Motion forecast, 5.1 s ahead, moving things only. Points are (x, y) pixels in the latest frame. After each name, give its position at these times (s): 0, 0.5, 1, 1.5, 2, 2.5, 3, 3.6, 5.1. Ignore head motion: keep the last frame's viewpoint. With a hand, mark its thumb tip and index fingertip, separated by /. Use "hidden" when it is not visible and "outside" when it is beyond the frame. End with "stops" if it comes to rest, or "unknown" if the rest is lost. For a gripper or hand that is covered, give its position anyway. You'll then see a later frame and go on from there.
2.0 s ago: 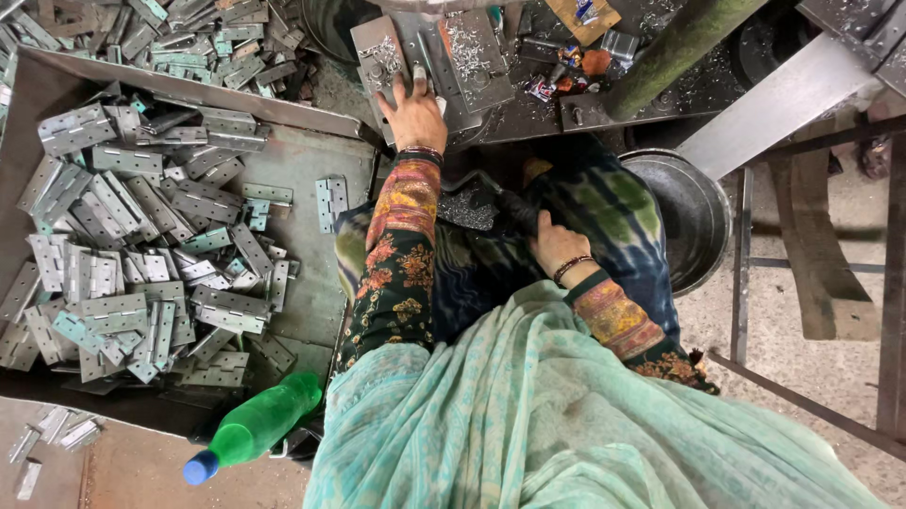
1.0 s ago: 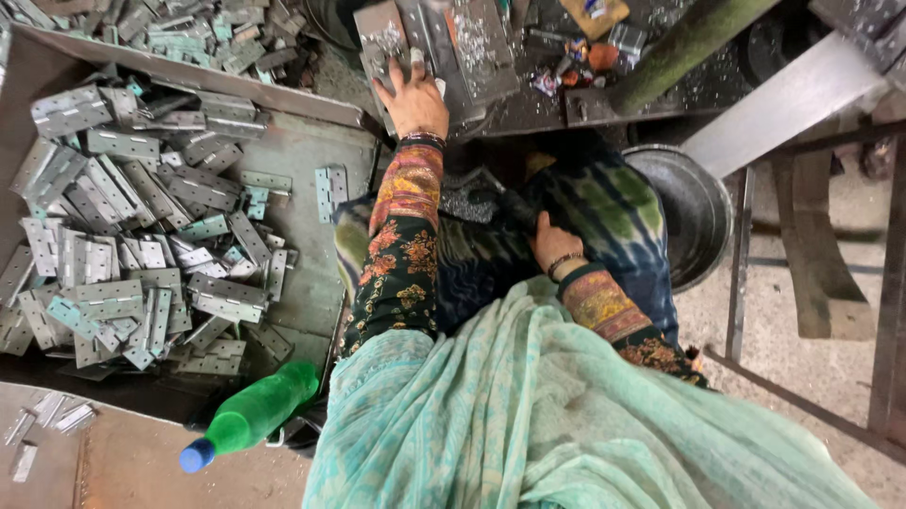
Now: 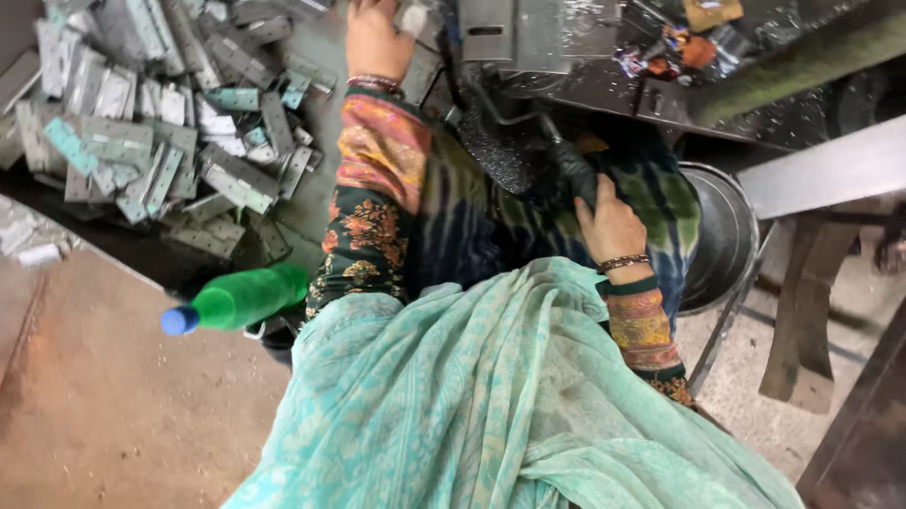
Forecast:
steel butt hinge with bluish tint: (380, 104) (370, 97) (374, 103) (374, 98) (380, 52) (544, 30) (532, 16) (538, 1) outside
left hand: (412, 26)/(395, 12) (375, 115)/(349, 94) (377, 112)/(330, 87) (376, 112)/(330, 88) (380, 50)/outside (538, 89)/(548, 67) (513, 60)/(508, 55) (513, 39)/(513, 33) outside
right hand: (576, 200)/(602, 175) (572, 199)/(598, 170) (574, 201)/(598, 174) (577, 201)/(602, 175) (575, 203)/(598, 178) (574, 205)/(598, 180) (571, 208)/(597, 181) (576, 210)/(600, 194) (568, 212)/(590, 198)

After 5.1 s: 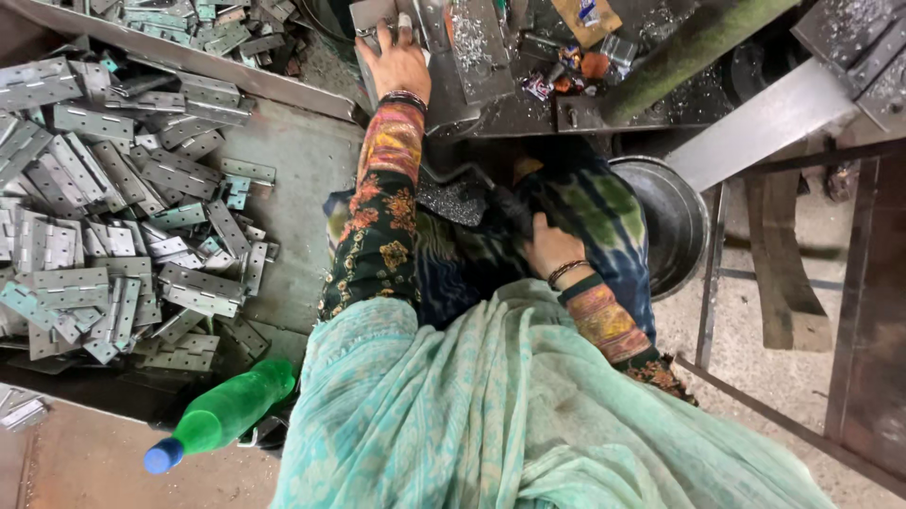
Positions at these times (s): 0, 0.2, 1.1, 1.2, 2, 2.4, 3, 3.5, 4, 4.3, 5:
steel butt hinge with bluish tint: (422, 42) (422, 50) (459, 86) (470, 87) (432, 77) (433, 72) (427, 57) (420, 29) (413, 15) hidden hidden
teal-stained steel butt hinge: (235, 191) (235, 191) (235, 191) (235, 191) (235, 191) (235, 191) (235, 191) (235, 191) (235, 191) (235, 191) (224, 174)
bent metal lever with black grip: (510, 206) (502, 196) (508, 195) (508, 195) (507, 208) (507, 213) (506, 209) (505, 198) (502, 199) (497, 183) (489, 189)
left hand: (412, 55)/(409, 43) (416, 79)/(410, 60) (422, 105)/(423, 89) (432, 103)/(437, 89) (445, 113)/(428, 103) (435, 105)/(429, 104) (423, 96)/(420, 84) (418, 73)/(414, 62) (417, 62)/(413, 47) (356, 101)/(354, 71) (238, 180)/(231, 169)
right hand: (523, 239)/(539, 220) (523, 233)/(538, 212) (510, 141)/(520, 115) (505, 124)/(516, 99) (486, 161)/(480, 131) (518, 247)/(535, 222) (519, 244)/(537, 221) (518, 236)/(537, 220) (518, 240)/(534, 222) (510, 220)/(528, 190) (505, 224)/(520, 191)

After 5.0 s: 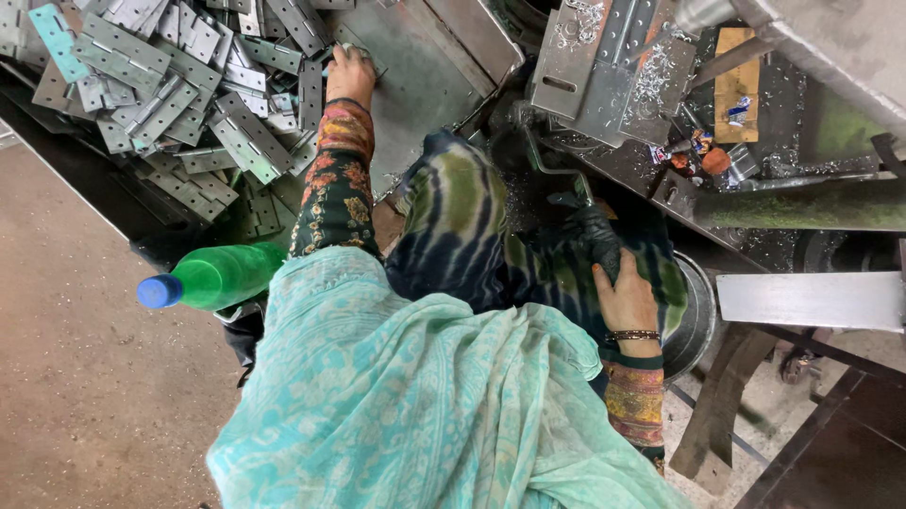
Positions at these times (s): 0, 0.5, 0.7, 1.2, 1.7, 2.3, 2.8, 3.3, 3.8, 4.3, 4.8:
teal-stained steel butt hinge: (354, 59) (417, 75) (483, 32) (610, 105) (618, 98) (617, 105) (614, 103) (614, 95) (615, 97) (618, 94) (627, 99)
bent metal lever with black grip: (596, 228) (602, 230) (605, 230) (609, 235) stops
left hand: (361, 72)/(361, 59) (409, 72)/(420, 45) (475, 46)/(481, 5) (600, 77)/(622, 38) (610, 150)/(616, 124) (592, 123)/(612, 92) (591, 134)/(603, 110) (584, 141)/(609, 117) (589, 144)/(613, 116) (592, 139)/(615, 107) (614, 161)/(642, 132)

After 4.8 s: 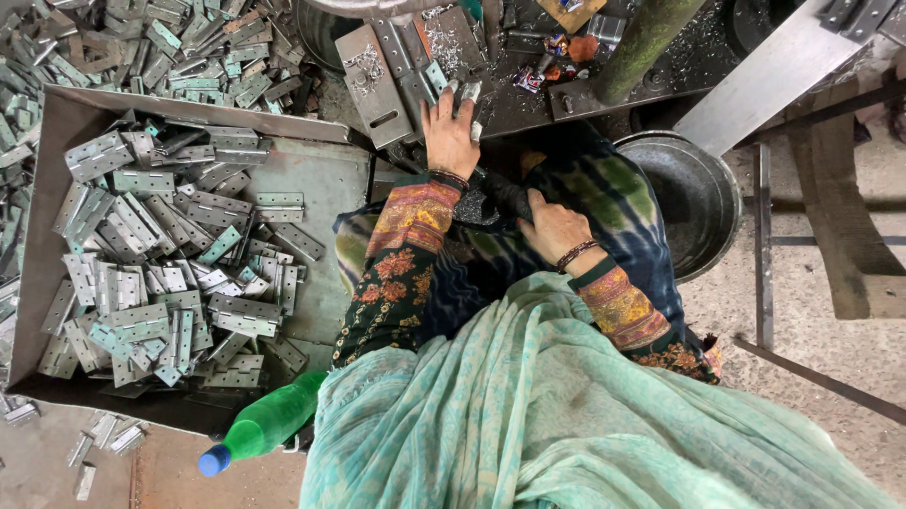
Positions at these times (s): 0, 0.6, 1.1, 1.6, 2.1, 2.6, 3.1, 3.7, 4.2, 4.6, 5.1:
teal-stained steel butt hinge: (429, 88) (424, 98) (414, 83) (407, 71) (402, 55) (406, 65) (421, 109) (455, 94) (419, 101) (416, 92) (418, 89)
left hand: (469, 132)/(465, 96) (425, 128)/(418, 113) (415, 120)/(410, 103) (406, 105)/(401, 86) (399, 87)/(395, 73) (408, 91)/(400, 82) (432, 149)/(426, 133) (421, 105)/(422, 93) (406, 120)/(396, 101) (416, 123)/(411, 117) (421, 121)/(413, 117)
right hand: (522, 224)/(533, 192) (517, 225)/(534, 196) (527, 236)/(543, 217) (528, 237)/(543, 219) (532, 236)/(543, 219) (528, 229)/(542, 210) (523, 230)/(538, 206) (477, 109)/(487, 87) (451, 151)/(428, 119) (515, 229)/(531, 200) (526, 234)/(544, 220)

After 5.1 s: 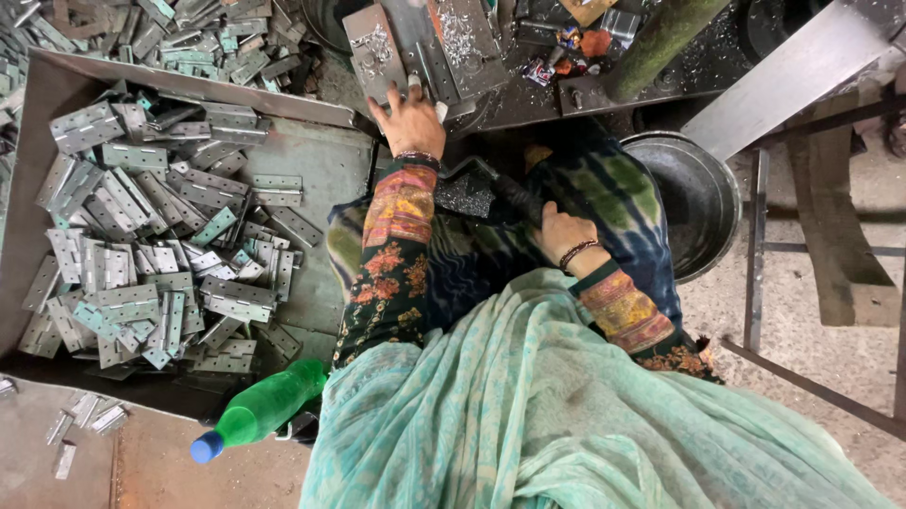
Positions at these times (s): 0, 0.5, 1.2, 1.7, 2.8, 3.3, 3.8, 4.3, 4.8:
teal-stained steel butt hinge: (429, 75) (429, 71) (413, 45) (414, 39) hidden hidden hidden hidden hidden
grey steel butt hinge: (276, 189) (276, 189) (276, 189) (276, 189) (276, 189) (267, 192) (324, 213) (326, 211) (298, 167)
left hand: (431, 109)/(422, 103) (429, 114)/(423, 106) (410, 83)/(407, 75) (411, 69)/(407, 69) (347, 100)/(344, 72) (311, 195)/(306, 179) (340, 219)/(317, 212) (340, 216)/(298, 211) (307, 169)/(262, 144)
right hand: (534, 229)/(553, 215) (536, 231)/(552, 222) (536, 226)/(552, 210) (540, 226)/(552, 213) (534, 218)/(556, 200) (532, 219)/(553, 194) (531, 218)/(552, 199) (536, 223)/(554, 205) (538, 226)/(555, 208)

